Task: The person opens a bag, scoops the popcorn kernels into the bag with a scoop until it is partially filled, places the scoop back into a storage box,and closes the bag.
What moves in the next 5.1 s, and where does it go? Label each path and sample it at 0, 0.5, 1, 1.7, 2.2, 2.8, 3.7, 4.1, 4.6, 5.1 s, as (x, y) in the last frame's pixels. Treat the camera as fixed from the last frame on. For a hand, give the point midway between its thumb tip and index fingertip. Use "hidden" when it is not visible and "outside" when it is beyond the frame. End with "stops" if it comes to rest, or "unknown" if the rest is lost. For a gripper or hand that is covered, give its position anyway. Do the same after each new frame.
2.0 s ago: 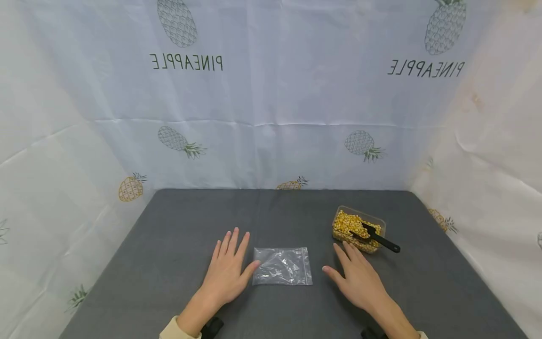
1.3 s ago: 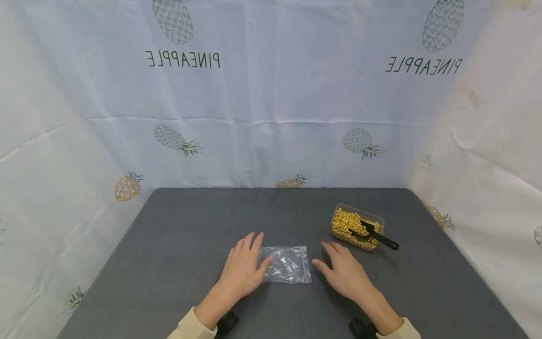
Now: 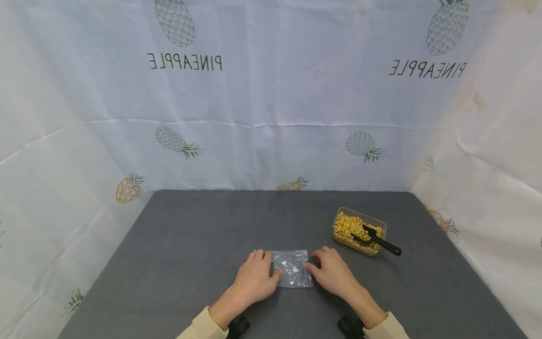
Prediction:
clear plastic zip bag: (285, 268) (285, 268) (285, 267) (284, 268) (283, 269) (284, 265) (287, 254) (286, 247) (287, 240) (289, 241)
left hand: (276, 268) (276, 273) (277, 275) (277, 276) (278, 275) (278, 272) (284, 253) (292, 251) (299, 252) (295, 246)
right hand: (308, 268) (302, 269) (304, 262) (301, 264) (296, 269) (297, 263) (298, 251) (296, 247) (294, 242) (295, 241)

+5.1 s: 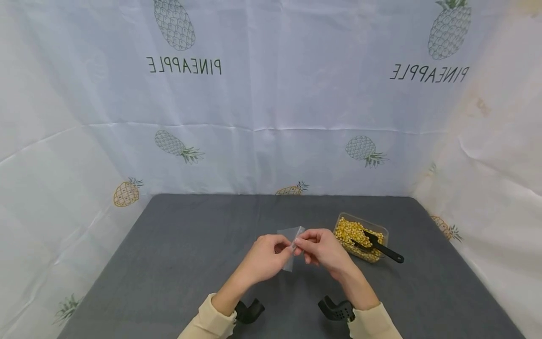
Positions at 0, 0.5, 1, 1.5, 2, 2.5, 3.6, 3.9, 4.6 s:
clear plastic zip bag: (288, 248) (289, 253) (287, 260) (286, 261) (286, 262) (285, 264) (283, 258) (284, 260) (290, 255)
left hand: (294, 252) (288, 257) (287, 261) (288, 258) (286, 257) (287, 259) (272, 251) (273, 254) (295, 244)
right hand: (295, 247) (294, 250) (295, 256) (302, 255) (303, 256) (304, 259) (313, 255) (317, 257) (318, 253)

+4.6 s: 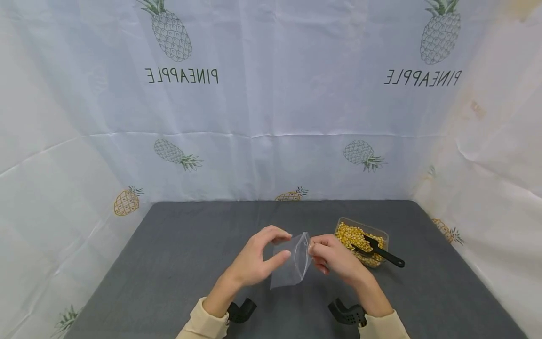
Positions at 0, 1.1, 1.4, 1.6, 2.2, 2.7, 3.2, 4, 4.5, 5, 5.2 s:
clear plastic zip bag: (289, 261) (292, 261) (293, 261) (291, 262) (287, 262) (283, 258) (280, 259) stops
left hand: (294, 249) (307, 261) (309, 263) (308, 263) (303, 263) (299, 259) (294, 261) stops
right hand: (317, 258) (310, 261) (308, 263) (305, 265) (312, 259) (309, 250) (321, 252) (354, 259) (373, 256) (382, 256) (382, 256)

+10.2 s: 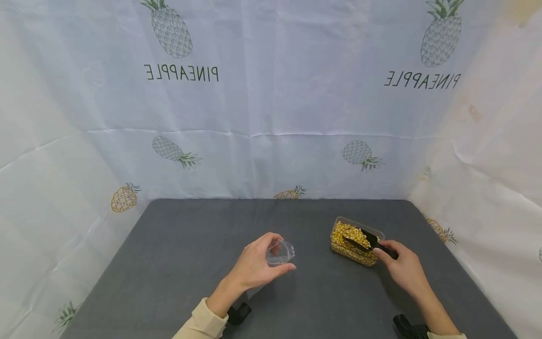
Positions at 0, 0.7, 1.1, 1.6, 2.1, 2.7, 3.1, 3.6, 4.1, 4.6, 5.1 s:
black plastic scoop: (369, 241) (368, 238) (364, 239) (360, 239) (351, 241) (342, 245) (332, 247) (325, 250) (317, 252) (313, 252) (306, 254)
scoopful of yellow popcorn kernels: (357, 236) (354, 233) (349, 233) (344, 235) (336, 238) (328, 241) (319, 245) (310, 249) (304, 252) (299, 254) (292, 256)
right hand: (379, 249) (378, 246) (373, 246) (368, 247) (361, 248) (353, 250) (343, 251) (334, 255) (327, 257) (322, 257) (314, 259)

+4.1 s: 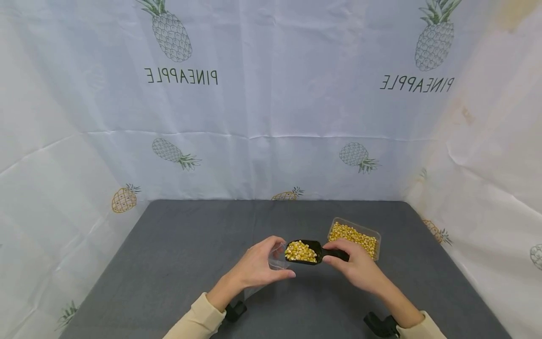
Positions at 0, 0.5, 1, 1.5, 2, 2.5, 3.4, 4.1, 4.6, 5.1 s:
black plastic scoop: (314, 251) (310, 252) (303, 253) (300, 254) (300, 252) (300, 250) (299, 250) (299, 251) (295, 253) (295, 253)
scoopful of yellow popcorn kernels: (301, 251) (296, 254) (289, 255) (287, 257) (288, 258) (288, 258) (262, 289) stops
right hand: (323, 256) (318, 257) (311, 259) (306, 260) (306, 258) (307, 255) (307, 254) (308, 256) stops

